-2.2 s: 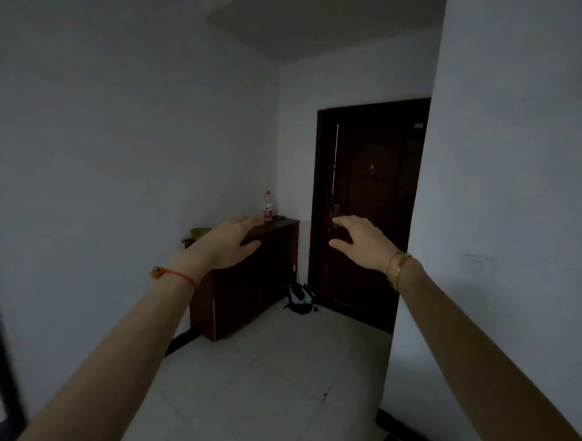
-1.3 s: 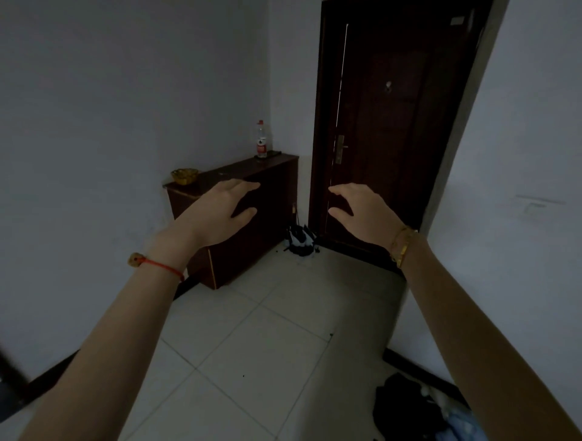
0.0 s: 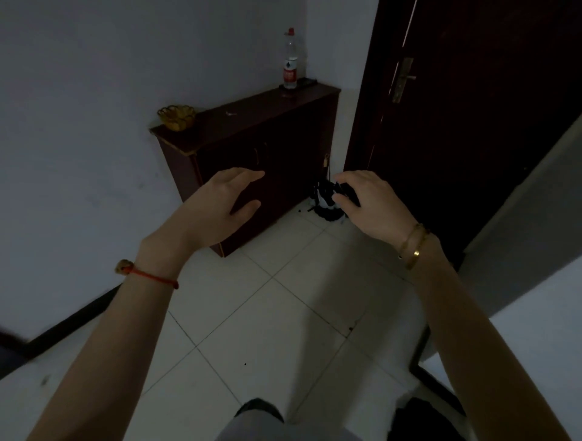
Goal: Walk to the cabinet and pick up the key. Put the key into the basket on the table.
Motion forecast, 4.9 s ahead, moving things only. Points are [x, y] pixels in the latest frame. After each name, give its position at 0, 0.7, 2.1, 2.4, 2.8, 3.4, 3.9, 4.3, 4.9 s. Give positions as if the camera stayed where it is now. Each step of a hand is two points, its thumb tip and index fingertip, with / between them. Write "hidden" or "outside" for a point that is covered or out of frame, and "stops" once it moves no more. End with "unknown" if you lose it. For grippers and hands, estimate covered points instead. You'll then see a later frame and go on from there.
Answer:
silver key: [231, 114] [231, 114] [231, 114] [231, 114] [231, 114] [230, 112] [226, 110] [224, 108] [226, 102]
left hand: [258, 200]/[263, 168] [247, 139]/[248, 122] [238, 87]/[234, 79] [236, 87]/[232, 81] [236, 97]/[231, 92] [225, 106]/[221, 105] [221, 110]/[219, 110] [224, 108]/[221, 107] [224, 99]/[221, 98]
right hand: [336, 194]/[335, 176] [288, 131]/[289, 124] [256, 80]/[253, 77] [252, 81]/[248, 80] [246, 87]/[243, 86] [229, 101]/[226, 101] [227, 110]/[228, 110] [225, 100]/[225, 100] [228, 92]/[227, 92]

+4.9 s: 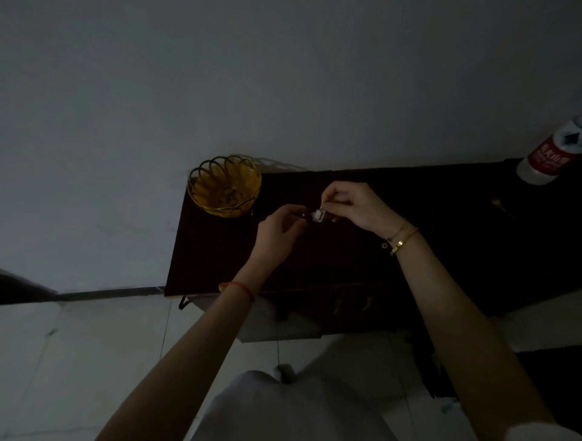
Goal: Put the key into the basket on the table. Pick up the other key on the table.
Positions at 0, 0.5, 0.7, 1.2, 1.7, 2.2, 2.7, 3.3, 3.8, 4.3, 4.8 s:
silver key: [316, 216] [292, 240] [270, 228] [224, 175] [217, 180] [222, 198] [223, 200] [223, 200] [223, 200] hidden hidden
left hand: [303, 221]/[304, 208] [281, 253]/[281, 251] [263, 244]/[265, 243] [217, 187]/[218, 189] [209, 186]/[210, 184] [203, 186]/[206, 184] [205, 180]/[209, 176] [265, 193]/[272, 185] [397, 252]/[403, 240] [505, 286]/[506, 271] [514, 228]/[517, 218]
right hand: [324, 207]/[323, 205] [295, 226]/[295, 224] [276, 216]/[274, 215] [224, 162]/[226, 162] [217, 169]/[217, 170] [225, 185]/[222, 186] [252, 169]/[252, 162] [332, 213]/[337, 201] [483, 291]/[485, 274] outside outside

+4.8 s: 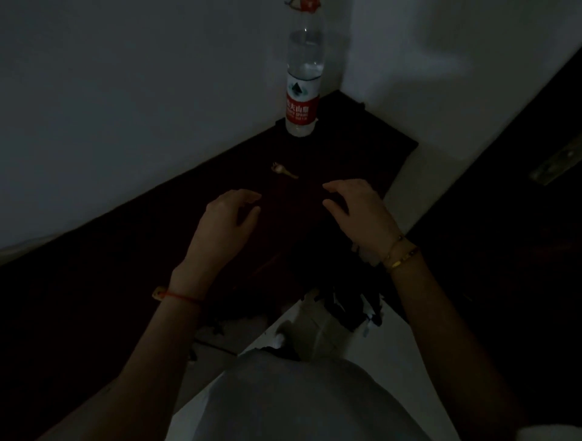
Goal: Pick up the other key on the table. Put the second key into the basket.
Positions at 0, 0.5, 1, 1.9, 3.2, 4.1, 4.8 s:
brass key: [283, 170] [283, 170] [281, 169] [279, 175] [170, 227] outside outside
left hand: [257, 209]/[259, 196] [247, 177]/[249, 169] [253, 165]/[254, 161] [262, 173]/[261, 169] [187, 234]/[179, 231] outside outside
right hand: [326, 201]/[326, 186] [295, 158]/[298, 152] [280, 160]/[287, 153] [272, 168]/[277, 162] [171, 211]/[170, 210] outside outside

